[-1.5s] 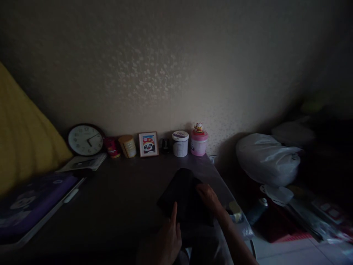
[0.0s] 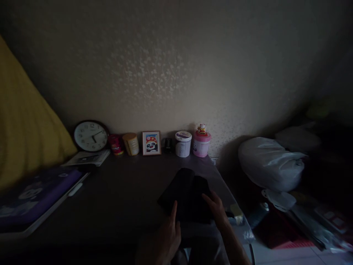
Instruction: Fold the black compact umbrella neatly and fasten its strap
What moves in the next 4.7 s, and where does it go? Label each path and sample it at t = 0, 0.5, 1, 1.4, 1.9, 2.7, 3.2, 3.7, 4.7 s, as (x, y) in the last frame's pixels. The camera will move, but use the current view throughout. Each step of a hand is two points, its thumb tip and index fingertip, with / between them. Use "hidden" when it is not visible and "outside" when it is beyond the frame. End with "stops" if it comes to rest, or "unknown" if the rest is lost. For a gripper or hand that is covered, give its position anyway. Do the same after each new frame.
left hand: (177, 221)/(176, 202) (180, 224)/(175, 211) (179, 226)/(175, 212) (175, 228)/(177, 202) (176, 221)/(175, 203) (175, 221)/(176, 202) (175, 218)/(173, 201) unknown
right hand: (203, 193)/(202, 190) (185, 182)/(187, 176) (178, 183)/(183, 175) (175, 187)/(173, 181) (184, 180)/(180, 178) (204, 181)/(202, 178) (196, 196)/(191, 194) (209, 196)/(205, 194) (199, 190)/(194, 186)

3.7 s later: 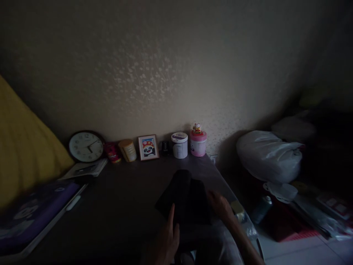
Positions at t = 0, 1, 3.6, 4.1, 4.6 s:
black compact umbrella: (181, 198) (181, 198) (189, 202) (185, 203) (186, 203)
right hand: (209, 196)/(205, 194) (198, 191)/(193, 186) (212, 191)/(209, 190) (197, 194)/(196, 185) (173, 193)/(174, 184)

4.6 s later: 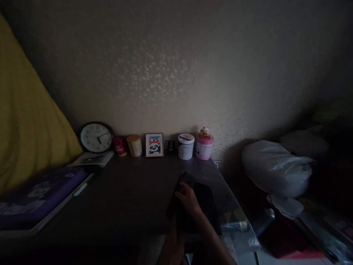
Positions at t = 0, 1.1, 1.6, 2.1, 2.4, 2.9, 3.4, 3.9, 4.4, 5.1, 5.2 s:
left hand: (181, 231)/(175, 214) (184, 234)/(183, 210) (182, 236)/(178, 212) unknown
right hand: (177, 193)/(178, 183) (175, 197)/(171, 192) (185, 186)/(181, 184) (169, 214)/(170, 219) (201, 193)/(197, 190) (202, 201)/(196, 195) (218, 213)/(213, 210) (214, 203)/(214, 197) (212, 202)/(211, 201) (206, 193)/(205, 189) (202, 189)/(201, 185)

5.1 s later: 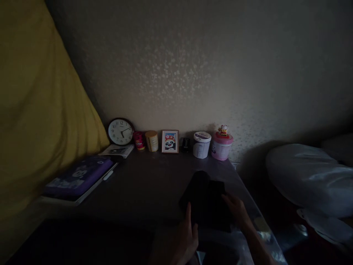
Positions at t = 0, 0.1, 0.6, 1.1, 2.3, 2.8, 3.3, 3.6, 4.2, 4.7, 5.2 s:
right hand: (223, 195)/(221, 191) (219, 191)/(218, 186) (197, 180)/(198, 176) (192, 186)/(190, 184) (209, 181)/(205, 176) (226, 197)/(222, 193) (220, 192)/(217, 189) (221, 192)/(218, 194) (216, 190)/(215, 186) (200, 179)/(202, 175) (192, 183)/(194, 177)

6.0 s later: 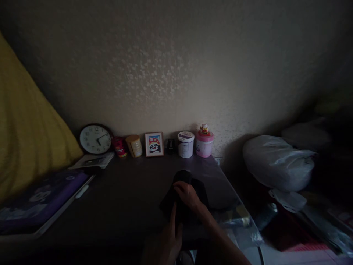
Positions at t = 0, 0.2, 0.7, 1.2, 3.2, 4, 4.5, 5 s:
right hand: (177, 188)/(173, 186) (180, 194)/(176, 195) (183, 178)/(180, 174) (206, 185)/(203, 182) (189, 180)/(189, 177) (176, 183)/(177, 178) (174, 194)/(169, 189) (178, 196)/(173, 195)

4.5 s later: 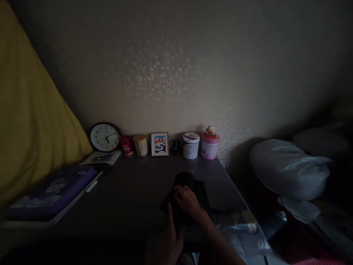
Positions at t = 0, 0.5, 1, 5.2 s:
left hand: (180, 224)/(168, 207) (182, 223)/(175, 205) (182, 224)/(175, 207) (181, 226)/(172, 209)
right hand: (178, 194)/(174, 189) (183, 197)/(178, 195) (188, 180)/(184, 177) (185, 180)/(186, 177)

